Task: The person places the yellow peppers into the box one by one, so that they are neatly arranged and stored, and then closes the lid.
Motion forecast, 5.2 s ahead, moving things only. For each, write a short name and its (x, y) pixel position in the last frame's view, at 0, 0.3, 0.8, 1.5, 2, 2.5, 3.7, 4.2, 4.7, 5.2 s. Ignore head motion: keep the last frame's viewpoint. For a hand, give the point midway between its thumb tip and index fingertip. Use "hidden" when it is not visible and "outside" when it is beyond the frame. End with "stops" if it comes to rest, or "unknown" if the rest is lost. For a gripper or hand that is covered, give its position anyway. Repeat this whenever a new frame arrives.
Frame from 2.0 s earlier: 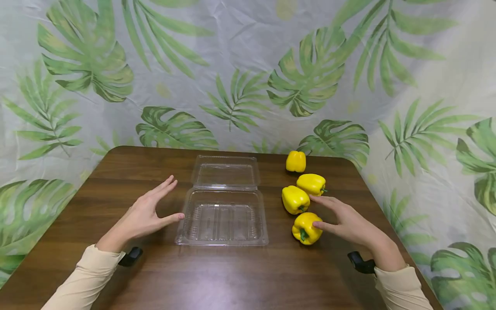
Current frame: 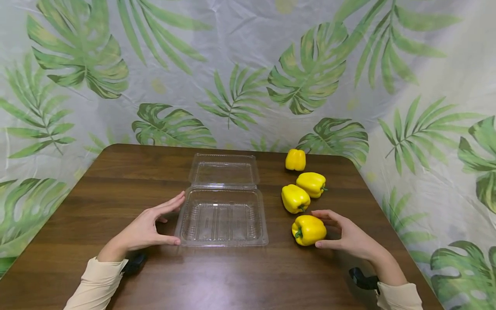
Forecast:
yellow bell pepper: (309, 230) (309, 229) (309, 230) (311, 226) (308, 219) (307, 203) (270, 187) (255, 186) (241, 187) (227, 190)
right hand: (315, 226) (313, 225) (312, 225) (314, 222) (312, 215) (312, 201) (275, 185) (259, 184) (243, 184) (230, 187)

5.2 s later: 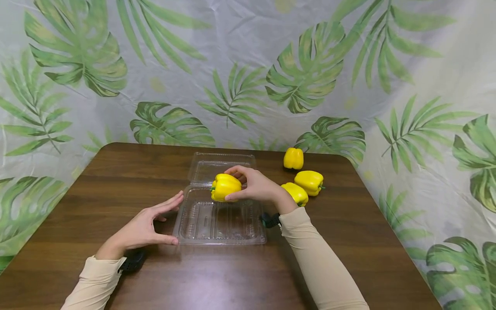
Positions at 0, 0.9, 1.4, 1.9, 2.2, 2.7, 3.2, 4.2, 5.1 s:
yellow bell pepper: (226, 188) (208, 196) (203, 201) (203, 203) (202, 206) (202, 207) (204, 204) stops
right hand: (229, 186) (211, 194) (205, 199) (203, 201) (203, 203) (203, 205) (206, 204) (207, 201) (226, 189)

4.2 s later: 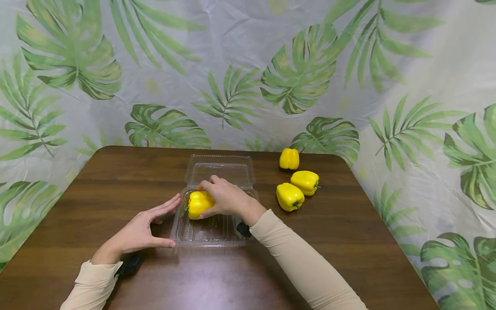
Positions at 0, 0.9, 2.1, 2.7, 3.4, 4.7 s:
yellow bell pepper: (290, 196) (290, 196) (290, 196) (290, 196) (291, 198) (287, 206)
right hand: (203, 203) (223, 190) (280, 186) (281, 189) (285, 190) (296, 197)

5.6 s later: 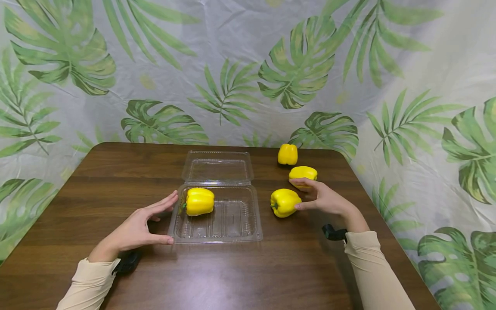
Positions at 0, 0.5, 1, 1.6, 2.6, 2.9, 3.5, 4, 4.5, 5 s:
yellow bell pepper: (285, 202) (286, 202) (285, 203) (286, 203) (281, 194) (278, 191) (270, 186) (264, 183) (255, 183) (247, 185)
right hand: (296, 192) (291, 194) (287, 196) (287, 196) (283, 187) (280, 185) (273, 180) (266, 176) (254, 177) (245, 180)

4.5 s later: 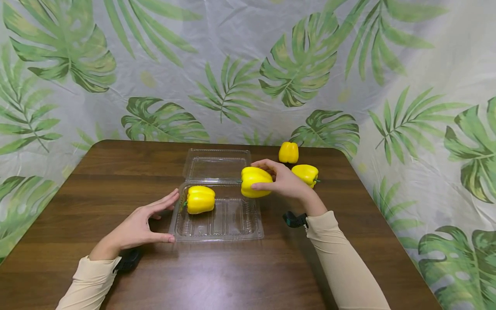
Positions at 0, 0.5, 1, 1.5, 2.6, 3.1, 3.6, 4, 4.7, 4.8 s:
yellow bell pepper: (256, 182) (248, 184) (241, 186) (234, 189) (232, 194) (232, 195) (233, 199) stops
right hand: (255, 176) (246, 178) (239, 181) (232, 185) (230, 190) (230, 190) (230, 195) stops

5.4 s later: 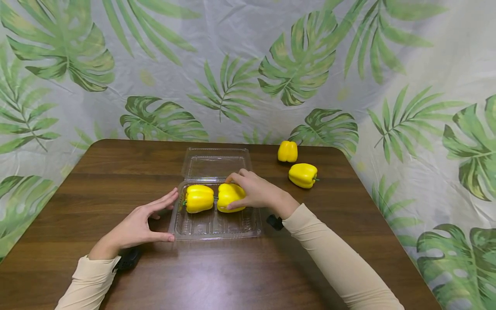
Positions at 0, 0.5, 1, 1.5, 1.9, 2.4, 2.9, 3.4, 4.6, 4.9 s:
yellow bell pepper: (303, 176) (303, 176) (303, 176) (303, 176) (303, 176) (301, 175) (301, 177) (301, 179) (300, 186) (299, 186)
right hand: (230, 195) (241, 185) (264, 176) (279, 167) (288, 168) (295, 169) (297, 172) (297, 174) (306, 177) (309, 179)

